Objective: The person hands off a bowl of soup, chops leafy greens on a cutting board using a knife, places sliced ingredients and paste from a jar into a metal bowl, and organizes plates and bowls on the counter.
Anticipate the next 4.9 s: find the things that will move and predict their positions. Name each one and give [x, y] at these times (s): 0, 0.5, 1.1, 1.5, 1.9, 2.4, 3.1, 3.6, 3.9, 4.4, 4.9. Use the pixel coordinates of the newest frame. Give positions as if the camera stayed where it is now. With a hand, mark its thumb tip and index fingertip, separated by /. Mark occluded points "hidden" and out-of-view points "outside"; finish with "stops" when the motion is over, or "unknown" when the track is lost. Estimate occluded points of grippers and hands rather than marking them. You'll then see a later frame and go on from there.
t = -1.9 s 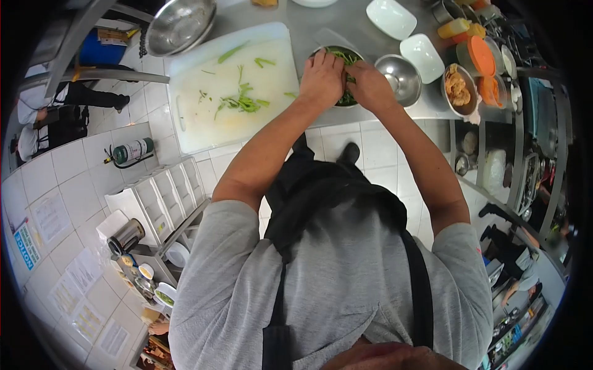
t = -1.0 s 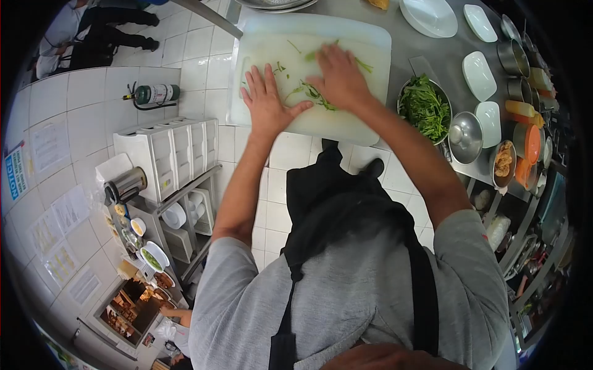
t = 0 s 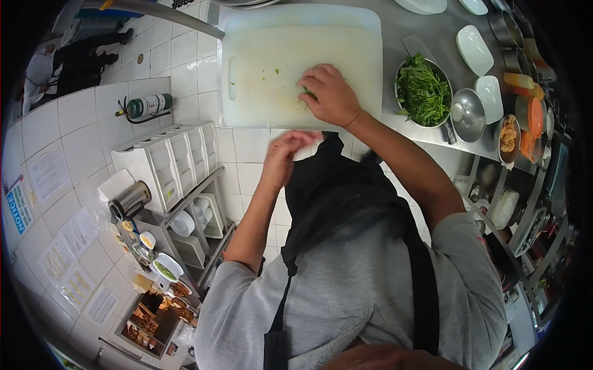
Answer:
metal bowl of chopped greens: [423, 92] [423, 92] [423, 92] [419, 89] [417, 83] [417, 83] [420, 84] [404, 28] outside outside outside
small steel mixing bowl: [468, 116] [468, 116] [468, 116] [468, 116] [480, 121] [475, 142] [480, 148] [481, 134] [479, 143] [481, 147] [485, 167]
handful of chopped green stems: [310, 93] [377, 102] [461, 126] hidden hidden hidden hidden hidden hidden hidden hidden
left hand: [297, 140]/[311, 137] [305, 133]/[321, 130] [460, 90]/[458, 89] [442, 106]/[446, 99] [460, 129]/[466, 121] outside [406, 60]/[403, 61] [366, 9]/[364, 14] outside outside outside
right hand: [308, 93]/[303, 81] [306, 143]/[307, 142] [462, 118]/[466, 109] [483, 149]/[480, 150] [484, 139]/[477, 143] [482, 162]/[474, 160] [484, 167]/[477, 164] [486, 153]/[479, 152] [483, 161]/[475, 159] [485, 165]/[477, 162] [485, 187]/[478, 183]

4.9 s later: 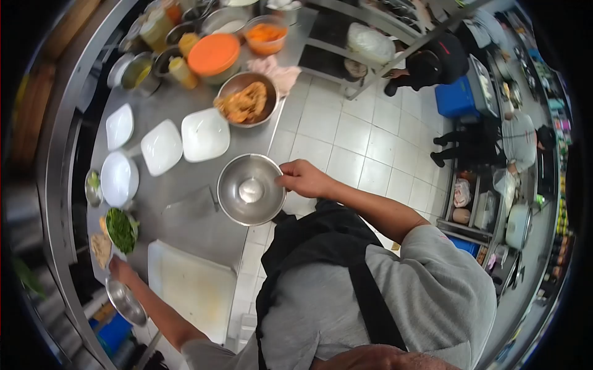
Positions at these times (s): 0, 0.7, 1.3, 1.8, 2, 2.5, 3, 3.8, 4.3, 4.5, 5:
small steel mixing bowl: [251, 190] [402, 99] [402, 25] outside outside outside outside outside outside outside outside
left hand: [118, 253]/[111, 253] [381, 106]/[373, 102] [389, 9]/[391, 17] outside outside outside outside outside outside outside outside
right hand: [279, 181]/[278, 182] [434, 109]/[431, 114] [508, 25]/[506, 20] outside outside outside outside outside outside outside unknown

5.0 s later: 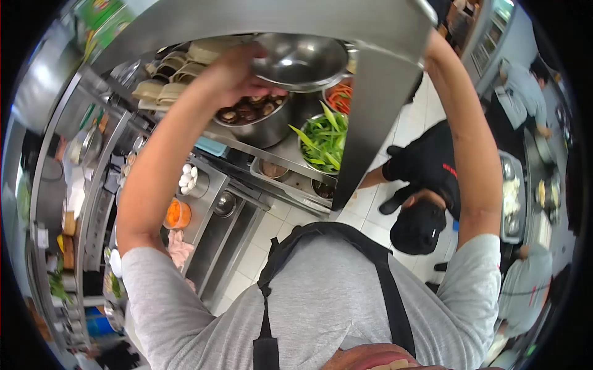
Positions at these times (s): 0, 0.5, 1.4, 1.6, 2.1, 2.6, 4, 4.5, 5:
small steel mixing bowl: [298, 61] [320, 68] [291, 77] [253, 75] [351, 79] [220, 102] [346, 51] [361, 56] [355, 38]
bunch of red pepper strips: hidden [310, 74] [295, 77] [309, 80] [343, 89] hidden hidden [344, 59] [341, 44]
bunch of pale ginger strips: hidden hidden hidden hidden hidden hidden hidden [369, 62] [356, 46]
left hand: [261, 48]/[269, 54] [286, 59]/[297, 67] [265, 54]/[279, 58] [240, 42]/[263, 50] [325, 62]/[327, 74] [206, 74]/[226, 79] [260, 30]/[275, 36] [319, 32]/[323, 39] [329, 26]/[337, 40]
right hand: [359, 16]/[349, 17] [316, 55]/[311, 54] [361, 19]/[355, 15] [354, 67]/[341, 64] [388, 49]/[386, 44] [368, 66]/[372, 67] [379, 22]/[371, 16] [381, 47]/[369, 43] [380, 34]/[371, 28]

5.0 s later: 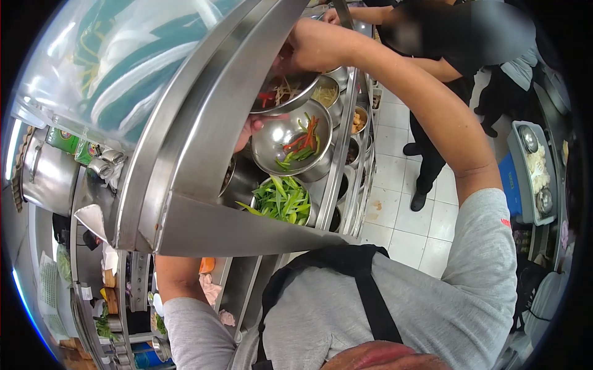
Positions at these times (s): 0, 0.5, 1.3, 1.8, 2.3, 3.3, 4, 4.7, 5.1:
small steel mixing bowl: [278, 81] [246, 109] hidden hidden [174, 259] [240, 308] [213, 339] [183, 348] [183, 352]
bunch of red pepper strips: [266, 96] hidden hidden hidden hidden [228, 322] [206, 350] [188, 351] [182, 351]
bunch of pale ginger strips: [283, 91] hidden hidden hidden hidden [245, 309] [218, 340] [185, 346] [187, 351]
left hand: [242, 85]/[262, 91] [193, 126]/[214, 123] [145, 228]/[162, 219] [144, 230]/[159, 221] [158, 234]/[169, 226] [221, 318]/[230, 312] [202, 348]/[209, 343] [181, 354]/[186, 352] [185, 359]/[189, 356]
right hand: [286, 75]/[277, 70] [286, 30]/[283, 28] [285, 53]/[286, 50] [288, 55]/[289, 51] [281, 42]/[281, 41] [291, 312]/[287, 305] [200, 354]/[196, 351] [184, 213]/[176, 205] [185, 207]/[181, 201]

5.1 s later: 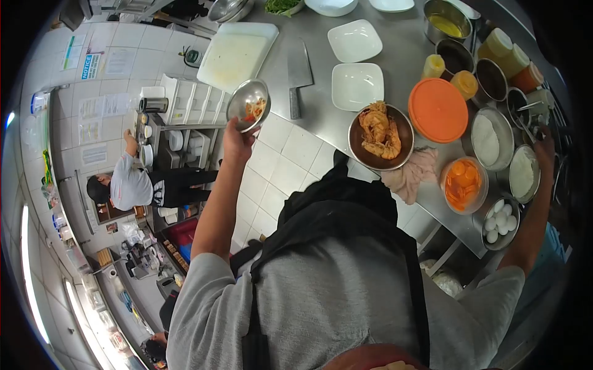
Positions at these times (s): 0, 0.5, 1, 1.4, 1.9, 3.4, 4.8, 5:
small steel mixing bowl: [248, 105] [265, 74] stops
paste jar with yellow label: hidden [539, 165] [317, 208] [331, 253] [363, 263] [255, 277] [208, 222] [214, 207]
bunch of red pepper strips: [250, 115] [267, 81] [264, 75] stops
bunch of pale ginger strips: [256, 108] [273, 77] stops
left hand: [236, 116]/[246, 114] [253, 83]/[263, 86] [317, 85]/[331, 79] [351, 91]/[366, 78] [336, 87]/[342, 85] [256, 248]/[287, 259] [205, 232]/[215, 227] [208, 214]/[221, 209]
right hand: [535, 133]/[543, 125] [537, 173]/[553, 163] [307, 224]/[333, 216] [320, 262]/[344, 264] [353, 273]/[375, 271] [248, 277]/[261, 284] [189, 237]/[194, 237] [181, 228]/[183, 228]

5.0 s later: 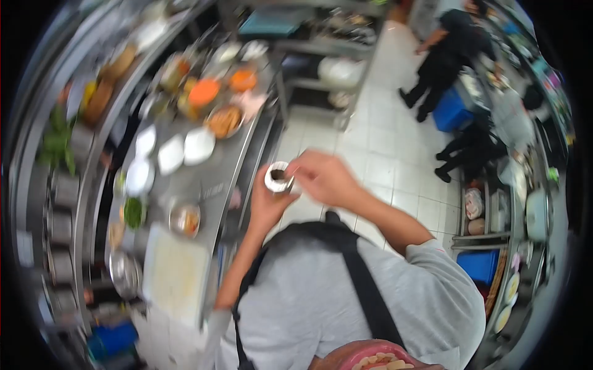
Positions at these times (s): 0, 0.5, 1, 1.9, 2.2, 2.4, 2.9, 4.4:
paste jar with yellow label: [279, 179] [263, 195] [260, 195] [235, 205] [225, 213] [212, 225] [174, 271] [173, 272]
metal spoon: hidden [266, 197] [266, 194] [243, 193] [228, 202] [213, 208] [177, 218] [174, 217]
left hand: [298, 194]/[275, 166] [281, 204]/[254, 179] [272, 199]/[249, 177] [250, 205]/[220, 195] [239, 213]/[208, 206] [224, 224]/[195, 222] [180, 262]/[167, 272] [186, 233]/[188, 233]
right hand: [297, 176]/[293, 170] [282, 202]/[278, 196] [274, 193]/[272, 189] [251, 186]/[251, 186] [238, 190]/[238, 191] [223, 193]/[224, 193] [184, 212]/[184, 211] [180, 211]/[182, 210]

